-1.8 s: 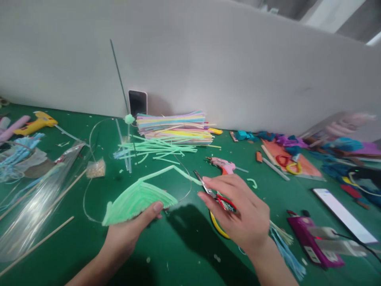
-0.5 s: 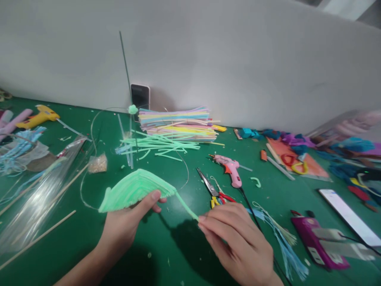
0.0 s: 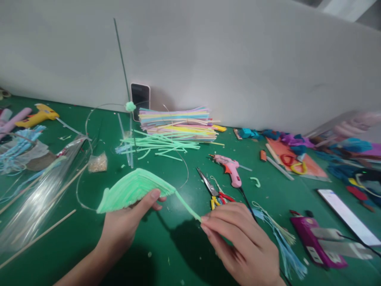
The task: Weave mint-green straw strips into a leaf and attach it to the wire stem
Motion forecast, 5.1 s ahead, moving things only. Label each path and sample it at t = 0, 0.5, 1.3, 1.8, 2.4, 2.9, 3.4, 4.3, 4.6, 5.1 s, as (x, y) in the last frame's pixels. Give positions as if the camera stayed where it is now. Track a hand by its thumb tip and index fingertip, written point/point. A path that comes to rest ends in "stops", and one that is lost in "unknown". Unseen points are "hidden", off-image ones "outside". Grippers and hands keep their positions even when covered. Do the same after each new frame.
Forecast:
mint-green woven leaf on wire stem: (135, 188) (141, 197) (137, 192) (140, 193) (137, 197) (130, 196) (125, 196) (132, 194) (131, 196) (131, 202)
left hand: (158, 190)/(157, 202) (164, 196)/(163, 198) (162, 193)/(161, 194) (166, 200)/(162, 201) (161, 195)/(161, 191) (156, 188)/(153, 182) (151, 184)/(154, 181) (160, 192)/(156, 181) (159, 193)/(155, 184) (163, 197)/(163, 193)
right hand: (211, 225)/(204, 226) (191, 217)/(187, 219) (175, 187)/(177, 163) (172, 205)/(173, 197) (170, 214)/(174, 205) (163, 211)/(164, 204) (160, 217)/(162, 211) (165, 216)/(166, 211) (168, 212)/(169, 212) (173, 210)/(174, 216)

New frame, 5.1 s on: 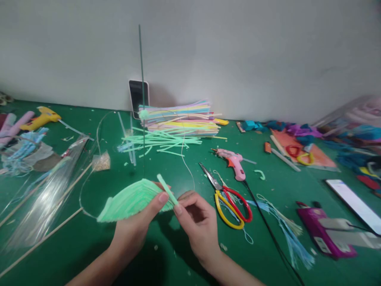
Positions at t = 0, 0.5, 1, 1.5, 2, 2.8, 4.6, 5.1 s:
mint-green woven leaf on wire stem: (134, 199) (133, 195) (139, 194) (139, 192) (145, 183) (130, 175) hidden (132, 167)
scissors with red and yellow handles: (226, 198) (226, 198) (226, 198) (226, 198) (226, 198) (222, 198) (193, 190) (189, 194)
left hand: (165, 193)/(165, 189) (163, 191)/(161, 184) (153, 184)/(163, 183) (161, 186)/(163, 182) (165, 187)/(164, 173) (152, 176)/(150, 173) unknown
right hand: (176, 205)/(177, 210) (175, 206)/(175, 206) (179, 202)/(180, 207) (175, 203)/(175, 203) (177, 196)/(178, 204) (234, 206)/(227, 184) (192, 192)/(193, 176) (188, 196)/(189, 180)

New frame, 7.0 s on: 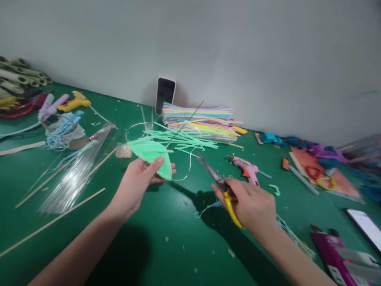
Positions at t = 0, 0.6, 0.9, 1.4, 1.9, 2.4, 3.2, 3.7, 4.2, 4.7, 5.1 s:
mint-green woven leaf on wire stem: (152, 154) (155, 157) (164, 162) (155, 156) (180, 175) (199, 169) (196, 171) (181, 178) (160, 175) (158, 185) (162, 192)
scissors with red and yellow handles: (224, 191) (219, 202) (241, 205) (241, 205) (241, 205) (241, 205) (241, 205) (241, 205) (219, 203) (241, 203) (254, 208)
short mint-green strip offcut: (168, 152) (174, 155) (181, 164) (203, 197) (200, 217) stops
left hand: (167, 157)/(170, 160) (169, 160)/(174, 161) (178, 169)/(180, 174) (169, 161)/(172, 158) (192, 183)/(194, 184) (200, 200)/(197, 199) (199, 199)/(198, 202) (176, 165)/(178, 161) (168, 159)/(167, 162) (170, 171)/(173, 166) (175, 179)/(180, 170)
right hand: (215, 188)/(224, 186) (222, 205)/(223, 191) (197, 180)/(198, 169) (214, 207)/(209, 205) (199, 186)/(197, 176) (208, 184)/(212, 172) (205, 187)/(209, 177) (195, 208)/(195, 182) (226, 212)/(222, 194) (231, 202)/(229, 188) (249, 207)/(253, 194)

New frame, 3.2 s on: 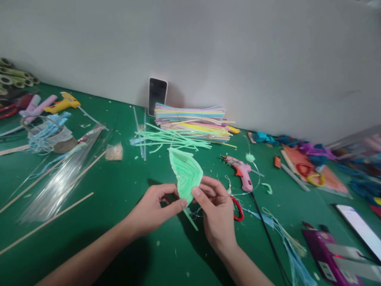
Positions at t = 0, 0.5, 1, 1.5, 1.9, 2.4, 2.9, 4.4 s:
mint-green woven leaf on wire stem: (186, 172) (170, 180) (149, 178) (147, 187) (151, 195) (153, 199) (156, 206) (158, 208)
scissors with red and yellow handles: (229, 206) (229, 206) (211, 204) (232, 202) (245, 208) (219, 204) (211, 192) (219, 194)
left hand: (188, 201)/(188, 204) (164, 166)/(167, 162) (156, 160)/(156, 163) (159, 173)/(164, 167) (164, 181)/(170, 171) (163, 186)/(172, 173) (169, 193)/(178, 182) (168, 196)/(174, 190)
right hand: (194, 189)/(199, 178) (183, 210)/(184, 184) (219, 213)/(214, 194) (222, 203)/(221, 188) (239, 207)/(244, 193) (223, 204)/(216, 195) (210, 194)/(211, 176) (219, 193)/(224, 189)

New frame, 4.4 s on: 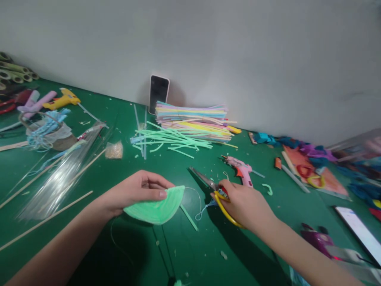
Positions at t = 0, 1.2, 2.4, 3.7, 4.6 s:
mint-green woven leaf on wire stem: (158, 208) (160, 210) (167, 179) (174, 180) (169, 189)
scissors with red and yellow handles: (218, 194) (229, 214) stops
left hand: (168, 196)/(174, 189) (173, 200)/(177, 192) (165, 175)/(164, 176) (173, 192)/(171, 175) (175, 193)/(170, 192)
right hand: (219, 193)/(224, 189) (188, 193)/(190, 201) (176, 179)/(178, 178) (186, 187)/(187, 184) (190, 185)/(202, 169)

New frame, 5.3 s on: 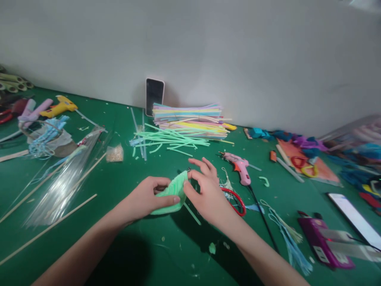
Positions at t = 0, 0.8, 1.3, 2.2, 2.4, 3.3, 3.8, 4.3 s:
mint-green woven leaf on wire stem: (171, 195) (172, 180) (171, 182) (177, 181) (175, 182) (173, 184) (172, 181) (163, 168)
left hand: (180, 197)/(175, 200) (180, 185)/(177, 184) (179, 185)/(175, 186) (180, 186)/(176, 185) (179, 188)/(172, 190) (181, 189)/(174, 190) (179, 183)/(172, 185) (163, 166)/(160, 171)
right hand: (186, 181)/(186, 185) (183, 177)/(182, 179) (182, 180)/(182, 182) (182, 181)/(185, 188) (181, 182)/(183, 191) (181, 177)/(180, 180) (182, 180)/(181, 184) (168, 194)/(164, 192)

